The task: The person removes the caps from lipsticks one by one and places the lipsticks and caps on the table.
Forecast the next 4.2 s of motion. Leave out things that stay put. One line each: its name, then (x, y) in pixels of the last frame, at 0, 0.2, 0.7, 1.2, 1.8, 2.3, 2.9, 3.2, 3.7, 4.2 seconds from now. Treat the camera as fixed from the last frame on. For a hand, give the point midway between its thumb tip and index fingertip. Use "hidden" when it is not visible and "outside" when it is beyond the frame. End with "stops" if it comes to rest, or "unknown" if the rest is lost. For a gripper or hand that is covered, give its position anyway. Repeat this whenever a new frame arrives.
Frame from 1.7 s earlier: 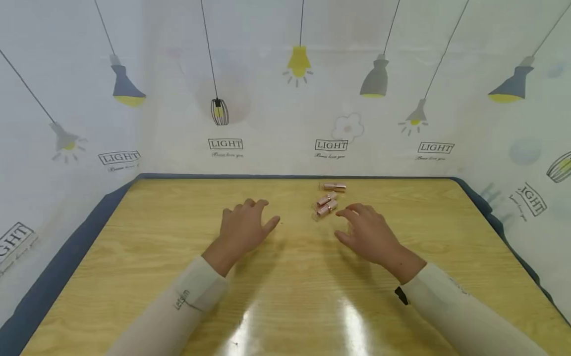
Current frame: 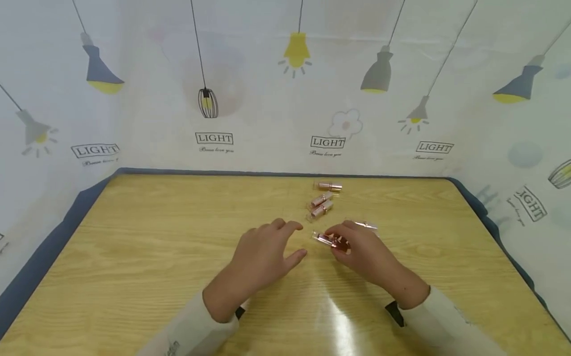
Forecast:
rose-gold lipstick: (333, 242) (317, 243) (308, 253) (306, 252) (306, 249) (305, 252) stops
clear lipstick cap: (319, 236) (303, 237) (293, 248) (290, 247) (291, 246) (291, 248) stops
left hand: (304, 238) (301, 238) (299, 249) (298, 248) (298, 247) (301, 250) stops
right hand: (327, 241) (311, 242) (303, 251) (303, 251) (308, 251) (306, 253) stops

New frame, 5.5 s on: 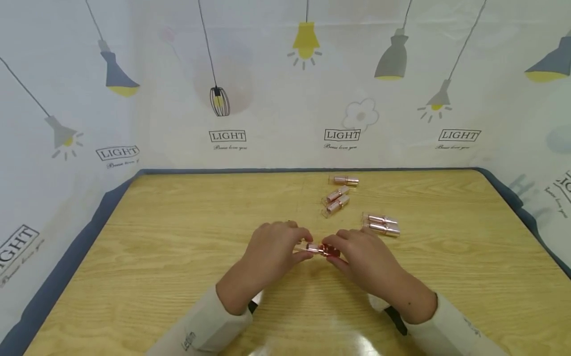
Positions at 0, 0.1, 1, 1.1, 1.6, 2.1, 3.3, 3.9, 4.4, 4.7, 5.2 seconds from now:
rose-gold lipstick: (324, 250) (325, 250) (327, 248) (328, 248) (329, 246) (319, 238) (309, 237) stops
left hand: (312, 248) (311, 246) (304, 237) (303, 237) (300, 238) (302, 241) stops
right hand: (324, 250) (325, 250) (329, 250) (329, 250) (328, 246) (315, 240) (307, 240) (307, 242) (328, 234) (360, 227) (374, 230)

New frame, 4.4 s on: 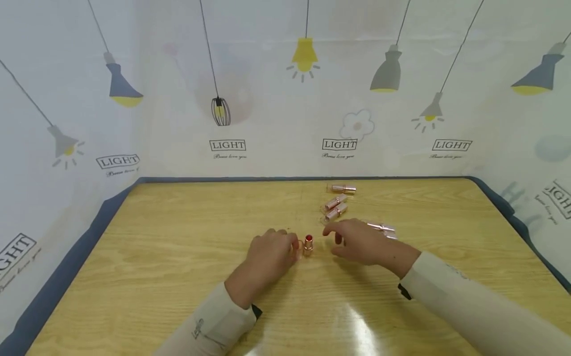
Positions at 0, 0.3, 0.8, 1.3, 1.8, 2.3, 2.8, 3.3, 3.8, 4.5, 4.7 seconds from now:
rose-gold lipstick: (390, 236) (390, 236) (375, 235) (377, 235) (380, 238) (367, 241) (336, 260) (325, 266) stops
clear lipstick cap: (367, 233) (367, 233) (365, 232) (366, 233) (368, 235) (354, 234) (319, 251) (309, 254) stops
left hand: (298, 249) (296, 249) (298, 250) (296, 248) (294, 246) (299, 237) (326, 242) (323, 253) (318, 252) (318, 257) (316, 257)
right hand: (327, 240) (358, 233) (372, 236) (378, 237) (381, 241) (366, 242) (341, 256) (324, 257) stops

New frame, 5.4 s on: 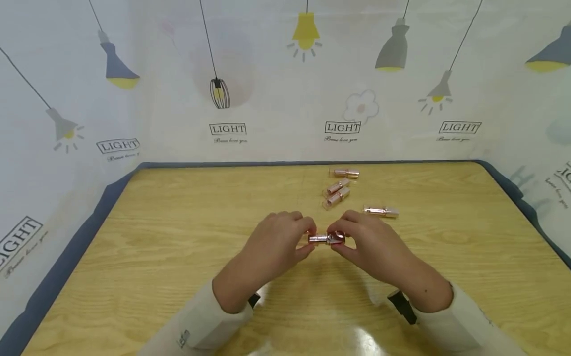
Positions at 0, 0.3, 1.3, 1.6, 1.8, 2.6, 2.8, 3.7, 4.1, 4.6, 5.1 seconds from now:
rose-gold lipstick: (327, 238) (328, 239) (333, 235) (333, 235) (334, 235) (331, 241) (329, 241) (315, 247) (311, 244) stops
clear lipstick cap: (307, 239) (305, 239) (307, 237) (304, 240) (303, 242) (297, 243) stops
left hand: (313, 241) (312, 240) (308, 240) (307, 243) (305, 243) (300, 246) (299, 244) (298, 240) stops
right hand: (329, 240) (329, 239) (333, 237) (332, 238) (333, 237) (329, 242) (326, 243) (314, 249) (311, 248) (312, 248) (326, 242)

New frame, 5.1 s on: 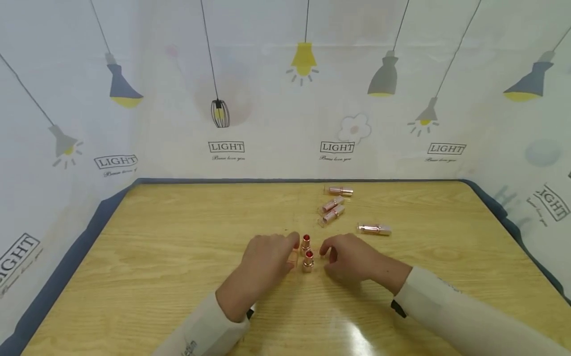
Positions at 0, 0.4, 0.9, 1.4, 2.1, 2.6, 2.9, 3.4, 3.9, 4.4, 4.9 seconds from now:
rose-gold lipstick with clear cap: (374, 229) (374, 229) (373, 228) (372, 226) (343, 251) (324, 260) (319, 257) (318, 257) (319, 258) (319, 258) (318, 264)
left hand: (295, 254) (301, 250) (301, 249) (301, 249) (312, 246) (312, 257) (310, 256) (309, 254) (313, 256) (311, 257) (311, 263)
right hand: (322, 257) (356, 227) (368, 226) (366, 227) (340, 252) (323, 261) (316, 258) (317, 258) (316, 258) (317, 259) (319, 265)

